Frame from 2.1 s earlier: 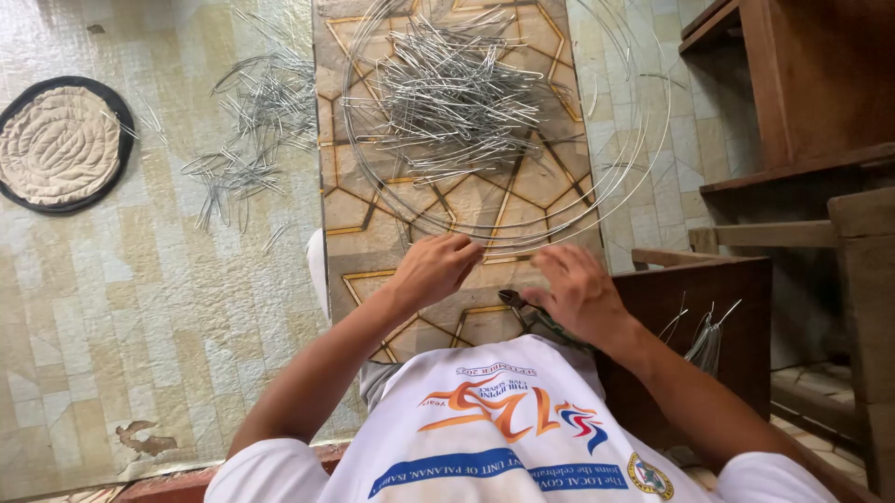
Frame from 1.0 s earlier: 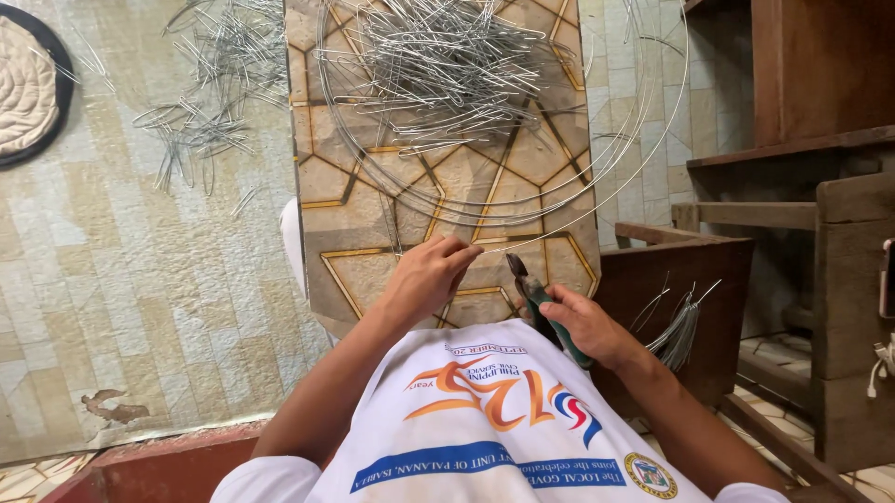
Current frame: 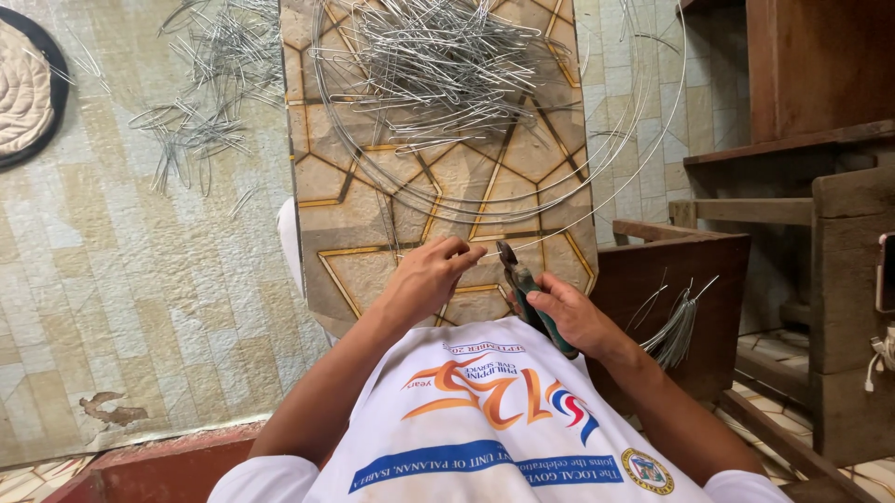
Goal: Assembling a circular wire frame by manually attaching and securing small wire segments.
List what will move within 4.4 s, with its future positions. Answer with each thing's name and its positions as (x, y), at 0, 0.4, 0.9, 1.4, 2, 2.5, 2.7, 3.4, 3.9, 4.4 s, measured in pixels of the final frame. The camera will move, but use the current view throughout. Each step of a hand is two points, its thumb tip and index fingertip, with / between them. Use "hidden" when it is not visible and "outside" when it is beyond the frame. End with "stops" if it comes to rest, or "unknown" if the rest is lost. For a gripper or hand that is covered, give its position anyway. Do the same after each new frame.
green-handled cutting pliers: (529, 292) (527, 291) (525, 290) (522, 289) (538, 278) (540, 279) (540, 279) (543, 283) (536, 290) (546, 311)
bunch of curved wire strands: (538, 240) (538, 240) (539, 243) (541, 244) (547, 233) (544, 234) (545, 236) (533, 235) (529, 249) (502, 245)
left hand: (467, 265)/(484, 255) (465, 264)/(483, 255) (469, 268)/(486, 257) (481, 271)/(503, 224) (515, 257)/(540, 250) (512, 256)/(537, 246) (513, 260)/(539, 248) (491, 256)/(521, 247) (488, 267)/(510, 264) (475, 265)/(467, 269)
right hand: (515, 293)/(516, 302) (518, 295)/(516, 291) (508, 331)/(510, 296) (501, 327)/(515, 312) (512, 305)/(528, 295) (514, 296)/(533, 296) (519, 294)/(535, 296) (539, 305)/(535, 277) (533, 264)/(541, 231) (522, 251)/(516, 250)

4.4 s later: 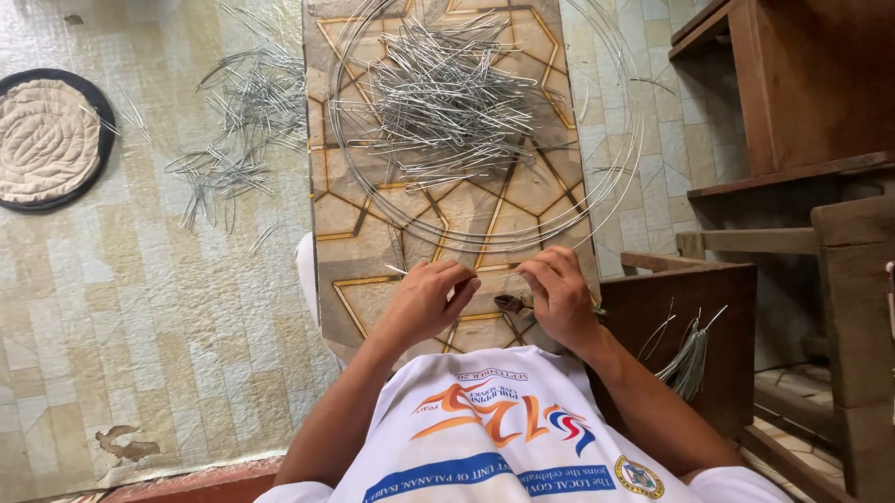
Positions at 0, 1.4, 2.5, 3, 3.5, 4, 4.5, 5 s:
large coil of silver wire: (481, 109) (481, 109) (481, 109) (481, 109) (490, 77) (449, 102) stops
bunch of curved wire strands: (503, 267) (474, 271) (498, 266) (500, 266) (355, 237) (319, 245) (426, 268) (428, 254)
left hand: (478, 286)/(471, 289) (409, 315)/(423, 281) (475, 265)/(484, 261) (462, 269)/(471, 267) (316, 219)/(326, 220) (254, 208)/(267, 199) (378, 238)/(395, 228) (362, 242)/(378, 233)
right hand: (522, 272)/(517, 271) (513, 274)/(510, 267) (496, 269)/(510, 239) (647, 99)/(630, 135) (621, 158)/(614, 161) (529, 278)/(527, 265) (441, 286)/(424, 269) (637, 98)/(642, 95)

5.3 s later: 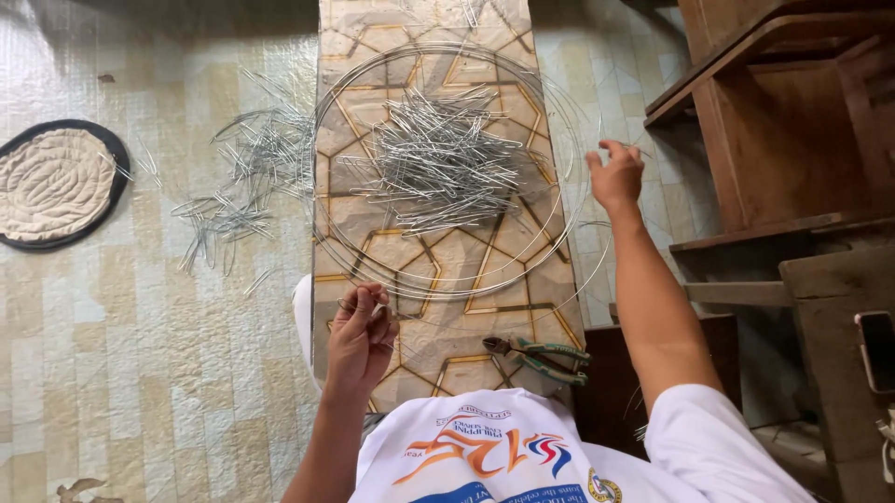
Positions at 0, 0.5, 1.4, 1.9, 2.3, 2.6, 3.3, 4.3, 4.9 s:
left hand: (362, 293)/(376, 287) (364, 292)/(378, 285) (372, 289)/(387, 283) (365, 290)/(378, 284) (376, 287)/(390, 274) (349, 276)/(362, 276) (356, 278)/(371, 253) (354, 278)/(369, 272) (348, 271)/(362, 276)
right hand: (589, 155)/(601, 146) (603, 162)/(604, 164) (593, 181)/(594, 175) (584, 175)/(595, 158) (433, 324)/(418, 307) (439, 321)/(425, 312) (436, 323)/(432, 319) (435, 321)/(436, 320) (434, 330)/(432, 308)

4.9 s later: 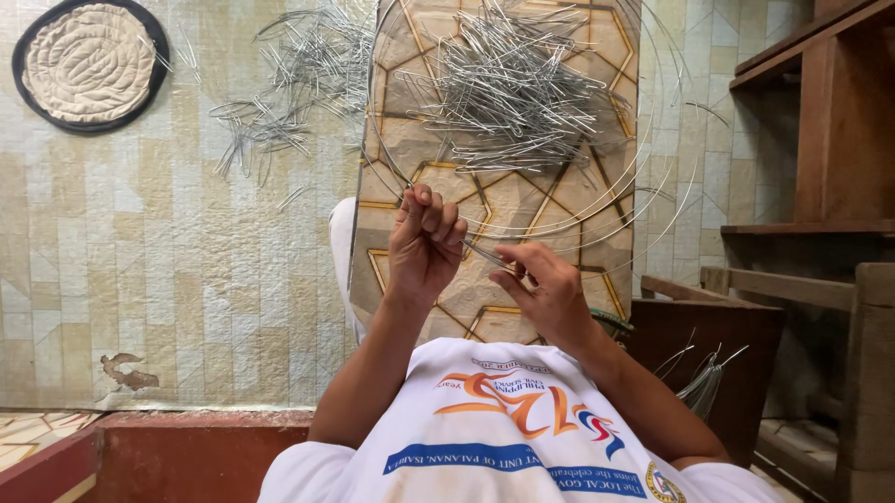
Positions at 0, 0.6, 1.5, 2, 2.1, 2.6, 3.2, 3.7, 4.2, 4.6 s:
bunch of curved wire strands: (485, 254) (496, 262) (488, 262) (490, 261) (491, 261) (528, 283) (493, 255) (482, 276) (496, 274) (501, 277)
left hand: (408, 194)/(423, 201) (415, 209)/(453, 247) (401, 223)/(443, 255) (412, 241)/(455, 267) (429, 259)/(470, 279) (531, 295)/(525, 284) (460, 247)/(461, 242) (489, 284)/(480, 259) (489, 275)/(494, 271) (496, 278)/(499, 273)
right hand: (492, 272)/(494, 248) (489, 268)/(488, 262) (494, 266)/(489, 267) (494, 263)/(488, 266) (494, 262)/(487, 264) (511, 292)/(498, 275) (498, 266)/(492, 264) (498, 266)/(491, 266) (499, 279)/(492, 263) (494, 289)/(508, 253)

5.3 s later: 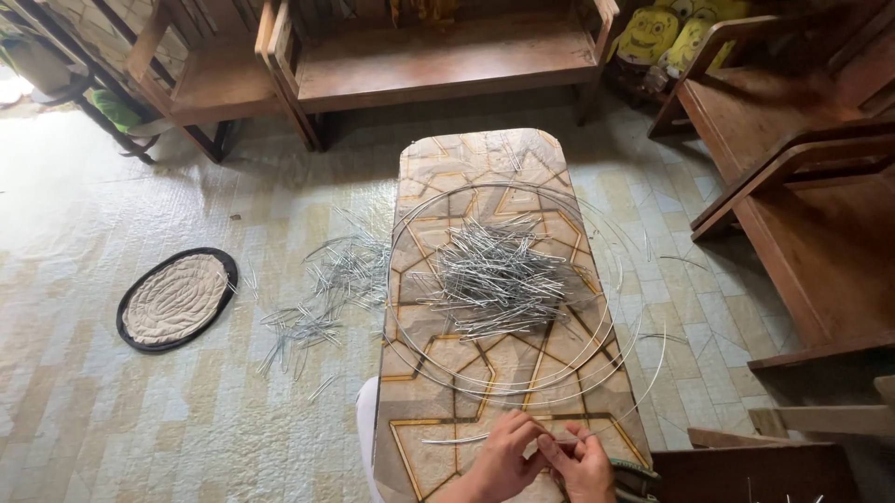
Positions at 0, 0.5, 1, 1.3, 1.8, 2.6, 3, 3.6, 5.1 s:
left hand: (551, 444)/(545, 444) (549, 442)/(535, 447) (541, 442)/(529, 443) (540, 443)/(526, 445) (537, 444)/(524, 445) (541, 443)/(527, 444) (541, 441)/(532, 441) stops

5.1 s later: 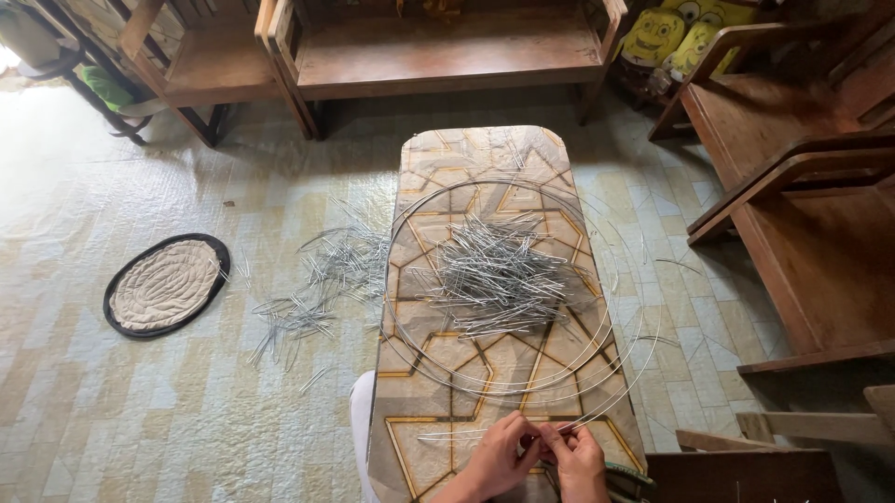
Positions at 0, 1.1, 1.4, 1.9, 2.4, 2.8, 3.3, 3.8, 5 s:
bunch of curved wire strands: (548, 430) (550, 430) (548, 429) (543, 430) (540, 429) (536, 430) (526, 429) (517, 429) (514, 431)
left hand: (539, 440)/(536, 441) (542, 440)/(537, 438) (542, 439)/(544, 428) (535, 433)/(534, 433) (526, 436)/(526, 439) (530, 444)/(524, 444) (507, 446)/(504, 443) (512, 438)/(498, 439) (504, 438)/(492, 443)
right hand: (546, 427)/(554, 429) (549, 424)/(555, 428) (549, 422)/(555, 424) (555, 422)/(558, 423) (563, 417)/(556, 420) (542, 426)/(539, 449) (526, 449)/(517, 417) (519, 432)/(513, 423) (529, 433)/(513, 425)

